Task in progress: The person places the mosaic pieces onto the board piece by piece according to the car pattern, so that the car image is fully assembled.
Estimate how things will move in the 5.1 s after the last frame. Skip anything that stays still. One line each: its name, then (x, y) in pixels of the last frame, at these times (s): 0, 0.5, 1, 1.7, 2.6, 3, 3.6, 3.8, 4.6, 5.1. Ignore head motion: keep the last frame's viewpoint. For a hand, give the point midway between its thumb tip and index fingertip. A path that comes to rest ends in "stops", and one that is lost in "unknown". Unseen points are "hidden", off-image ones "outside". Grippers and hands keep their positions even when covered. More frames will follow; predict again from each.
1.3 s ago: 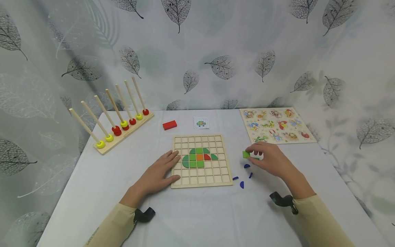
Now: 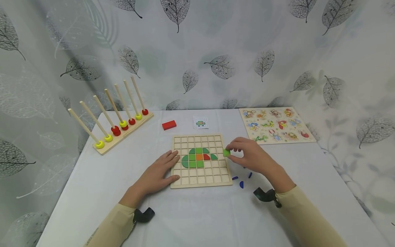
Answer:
light green square tile: (226, 153) (219, 155) (213, 157) (208, 162) stops
right hand: (229, 155) (222, 157) (216, 160) (210, 165) (209, 165) (209, 165) (217, 159) (225, 155) (253, 149) (259, 157)

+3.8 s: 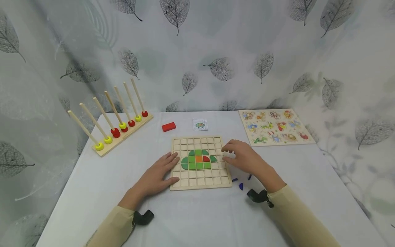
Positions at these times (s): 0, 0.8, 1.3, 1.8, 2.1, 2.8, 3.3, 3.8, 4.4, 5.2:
dark green quarter-circle tile: (256, 161) (256, 161) (256, 162) (255, 160) (254, 159) (253, 158) (251, 157) (246, 153) (237, 152) (221, 157)
right hand: (224, 156) (252, 150) (258, 159) (257, 163) (256, 162) (253, 161) (251, 160) (245, 157) (236, 156) (220, 160)

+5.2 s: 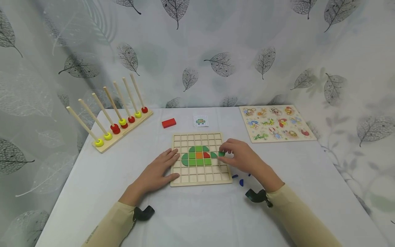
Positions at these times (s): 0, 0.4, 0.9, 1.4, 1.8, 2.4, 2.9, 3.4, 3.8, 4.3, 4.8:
dark green quarter-circle tile: (222, 154) (217, 158) stops
blue semicircle piece: (246, 164) (246, 164) (246, 164) (246, 164) (246, 164) (246, 164) (246, 164) (245, 164) (245, 164) (240, 157) (233, 154)
right hand: (221, 157) (216, 162) (214, 164) (216, 163) (219, 160) (242, 152) (248, 161) (248, 165) (247, 165) (243, 159) (236, 156)

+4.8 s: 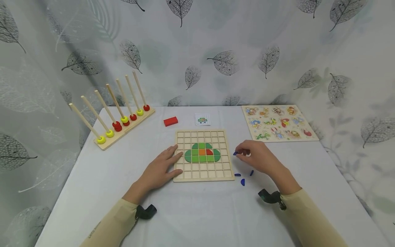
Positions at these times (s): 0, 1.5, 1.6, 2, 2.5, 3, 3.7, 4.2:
blue semicircle piece: (235, 154) (212, 164) stops
right hand: (238, 156) (214, 166) (213, 167) (212, 168) (212, 167) (214, 164) (240, 155) (250, 163)

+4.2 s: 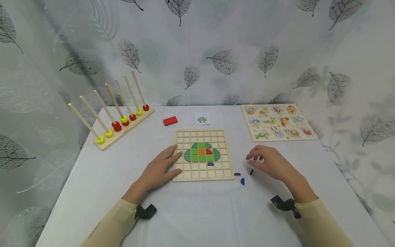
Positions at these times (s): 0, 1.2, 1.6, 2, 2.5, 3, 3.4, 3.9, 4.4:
blue semicircle piece: (251, 172) (249, 173) (247, 170) (241, 161) (225, 158) (215, 161) (210, 164) stops
right hand: (249, 163) (252, 174) (249, 172) (242, 165) (226, 161) (216, 164) (212, 167) stops

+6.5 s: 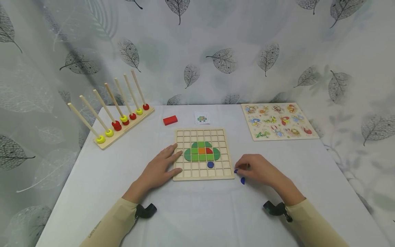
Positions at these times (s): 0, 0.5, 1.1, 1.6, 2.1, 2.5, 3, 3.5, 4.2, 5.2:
blue semicircle piece: (236, 171) (237, 170) (229, 160) (216, 157) (208, 157) (200, 159) (195, 162) stops
right hand: (238, 172) (239, 172) (231, 163) (218, 160) (210, 160) (202, 161) (197, 164) (197, 168) (196, 166) (208, 156)

